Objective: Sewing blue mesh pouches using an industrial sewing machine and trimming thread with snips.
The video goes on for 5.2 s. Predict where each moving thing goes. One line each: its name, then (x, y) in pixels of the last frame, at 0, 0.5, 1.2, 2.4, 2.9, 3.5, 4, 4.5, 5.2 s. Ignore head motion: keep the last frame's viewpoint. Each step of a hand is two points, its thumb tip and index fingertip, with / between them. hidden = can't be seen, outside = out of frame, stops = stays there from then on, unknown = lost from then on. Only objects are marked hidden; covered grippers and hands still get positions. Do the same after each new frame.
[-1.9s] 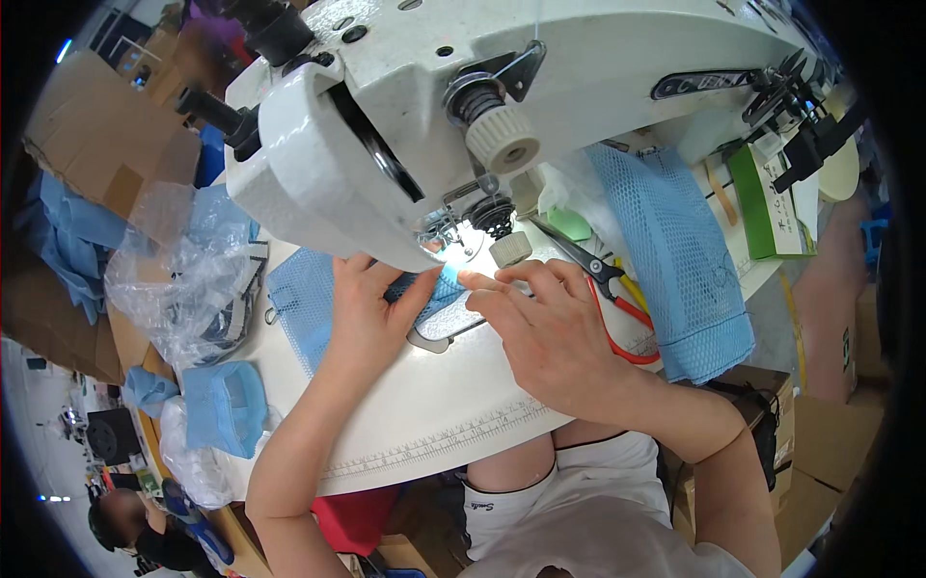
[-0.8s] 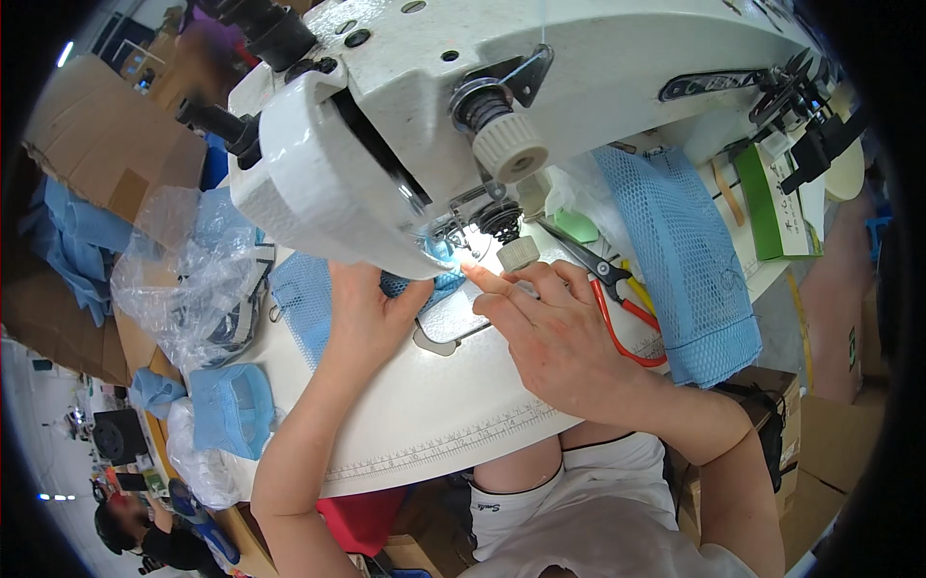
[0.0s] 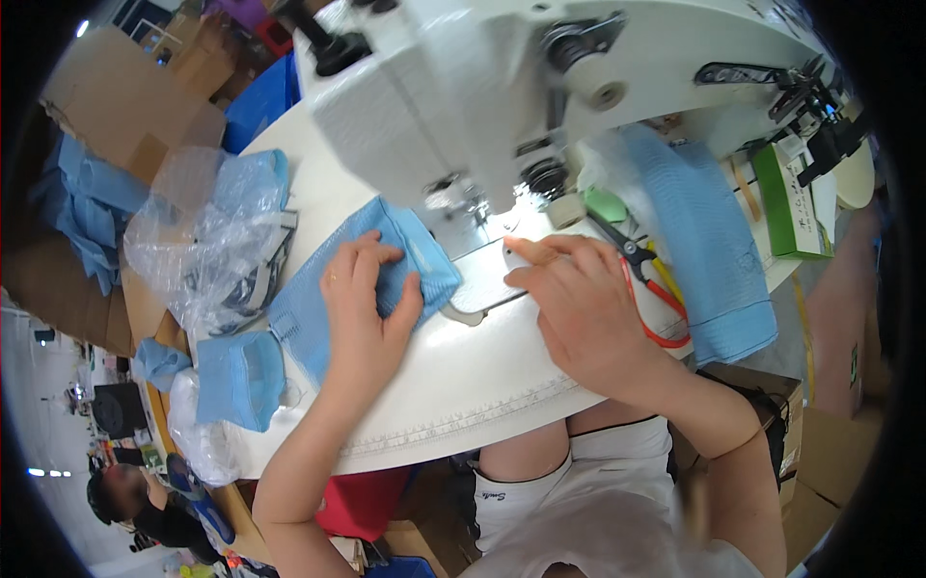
blue mesh pouch with metal clip: (362, 285) (375, 337) (379, 336) (384, 352) (388, 375) (397, 413) (404, 452) (429, 502) (439, 501)
left hand: (411, 282)/(398, 256) (430, 352)/(413, 327) (435, 355)/(422, 338) (427, 366)/(418, 368) (388, 336)/(303, 266) (384, 380)/(353, 342) (395, 435)/(364, 404) (408, 489)/(424, 493) (421, 485)/(421, 478)
right hand: (554, 306)/(519, 279) (560, 303)/(527, 283) (558, 301)/(530, 282) (484, 359)/(486, 341) (482, 375)/(475, 369) (482, 366)/(473, 365) (482, 395)/(481, 379) (491, 458)/(485, 466) (502, 467)/(497, 460)

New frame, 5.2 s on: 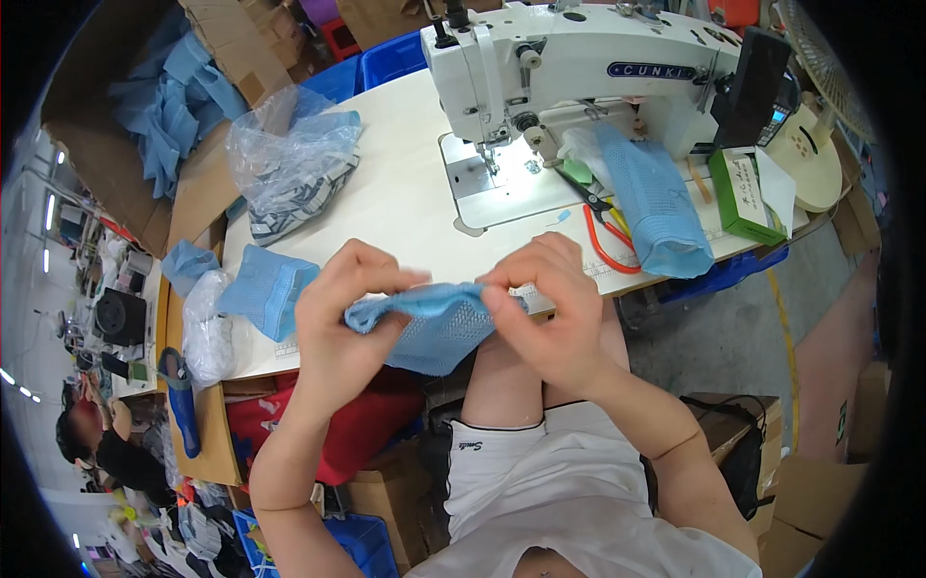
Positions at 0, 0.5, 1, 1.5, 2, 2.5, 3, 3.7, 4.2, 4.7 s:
blue mesh pouch with metal clip: (431, 327) (450, 346) (457, 364) (475, 370) (491, 381) stops
left hand: (418, 320)/(424, 289) (432, 315)/(424, 278) (442, 340)/(435, 297) (461, 362)/(457, 317) (483, 385)/(495, 354) (493, 396)/(498, 368) (502, 389)/(497, 374) (496, 371)/(497, 368) (490, 363)/(496, 362) (491, 354)/(499, 351)
right hand: (485, 304)/(482, 285) (500, 280)/(481, 281) (511, 305)/(505, 309) (523, 349)/(517, 344) (517, 358)/(512, 362) (521, 358)/(520, 362) (523, 361)/(525, 357) (526, 364)/(523, 363) (533, 354)/(532, 351) (535, 358)/(541, 351)

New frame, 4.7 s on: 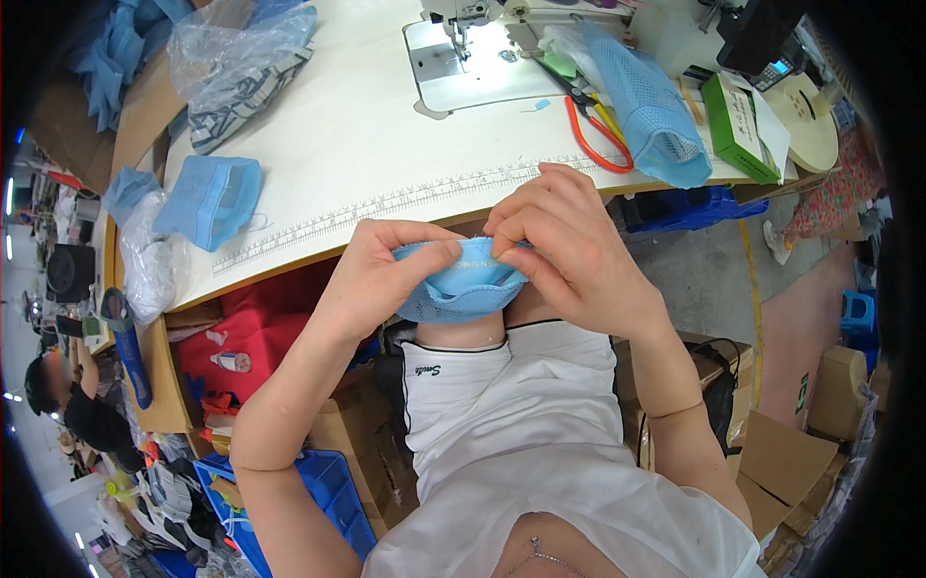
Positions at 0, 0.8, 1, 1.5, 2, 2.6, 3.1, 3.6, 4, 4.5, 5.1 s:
blue mesh pouch with metal clip: (460, 282) (457, 279) (455, 280) (450, 283) (449, 286) (446, 286) (447, 284) (446, 284) (447, 284) (445, 280) (449, 256)
left hand: (455, 251)/(463, 249) (451, 247)/(457, 248) (451, 245)/(459, 244) (454, 238)/(458, 249) (458, 268)/(460, 248) (456, 260)/(456, 247) (447, 247)/(456, 242) (449, 255)/(452, 245) (451, 250)/(454, 245) (448, 238)/(454, 236) (428, 253)/(442, 212)
right hand: (509, 255)/(517, 246) (504, 253)/(512, 245) (508, 249)/(508, 241) (508, 256)/(504, 253) (507, 255)/(503, 256) (506, 253)/(500, 255) (495, 246)/(492, 219) (495, 253)/(490, 231) (504, 259)/(493, 260) (500, 248)/(496, 243) (509, 212)/(513, 199)

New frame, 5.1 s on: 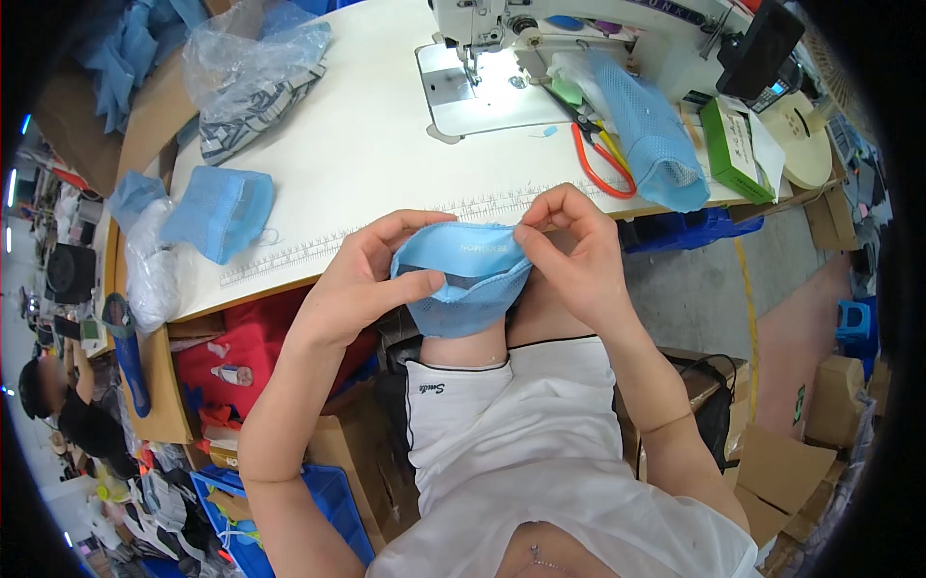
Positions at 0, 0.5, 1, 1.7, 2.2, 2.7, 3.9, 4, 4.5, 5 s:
blue mesh pouch with metal clip: (462, 277) (455, 282) (471, 286) (478, 344) (448, 423) (486, 295) (490, 290) (489, 288) (449, 252) (460, 253)
left hand: (442, 274)/(455, 235) (402, 233)/(429, 238) (455, 265)/(455, 241) (484, 323)/(488, 304) (472, 421)/(459, 407) (505, 277)/(489, 273) (500, 269)/(492, 269) (499, 270)/(492, 266) (448, 228)/(443, 226) (411, 243)/(398, 232)
right hand: (519, 236)/(522, 224) (516, 239)/(512, 229) (510, 242)/(514, 244) (493, 294)/(500, 302) (566, 285)/(568, 274) (529, 274)/(516, 265) (532, 251)/(537, 245) (529, 249)/(538, 244) (497, 268)/(502, 229) (510, 236)/(503, 227)

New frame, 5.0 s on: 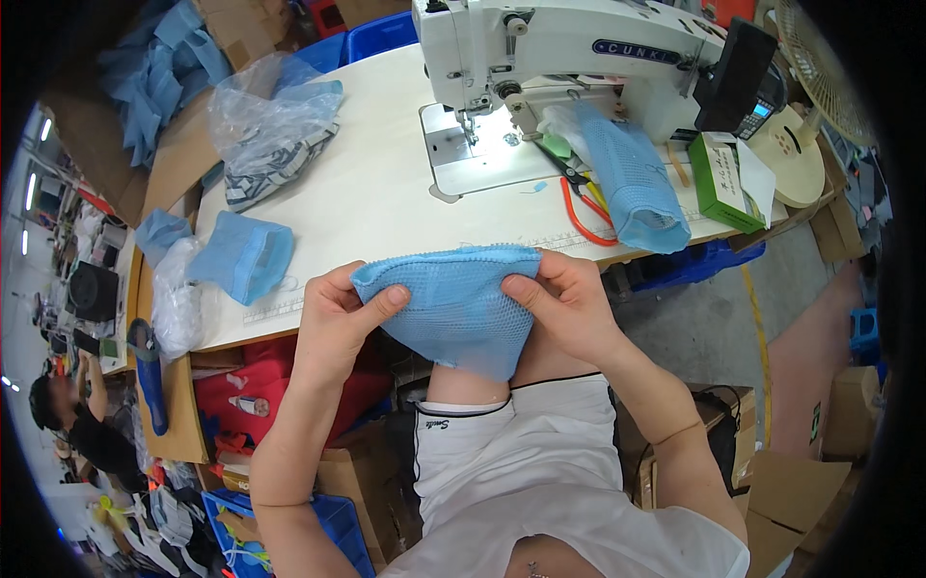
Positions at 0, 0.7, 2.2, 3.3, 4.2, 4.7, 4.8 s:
blue mesh pouch with metal clip: (454, 303) (453, 308) (383, 222) (395, 220) (414, 235) stops
left hand: (411, 295)/(400, 285) (419, 328)/(385, 327) (413, 303)/(411, 267) (405, 215)/(403, 210) (424, 245)/(435, 229) stops
right hand: (499, 288)/(494, 279) (511, 296)/(515, 279) (473, 191)/(452, 177) (488, 235)/(464, 222) (466, 209)/(463, 210) (468, 217)/(466, 214) (467, 217)/(465, 214)

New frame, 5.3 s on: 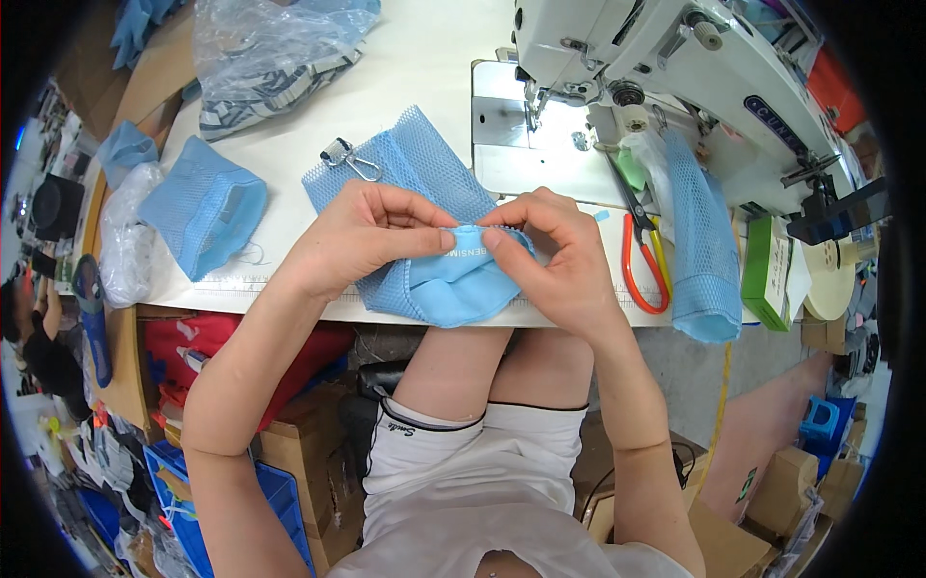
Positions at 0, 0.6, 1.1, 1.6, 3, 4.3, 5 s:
right hand: (491, 241)/(489, 231) (488, 245)/(489, 237) (489, 244)/(488, 239) (489, 244)/(489, 239) (487, 241)/(486, 239) (489, 243)/(487, 242) (494, 224)/(496, 210)

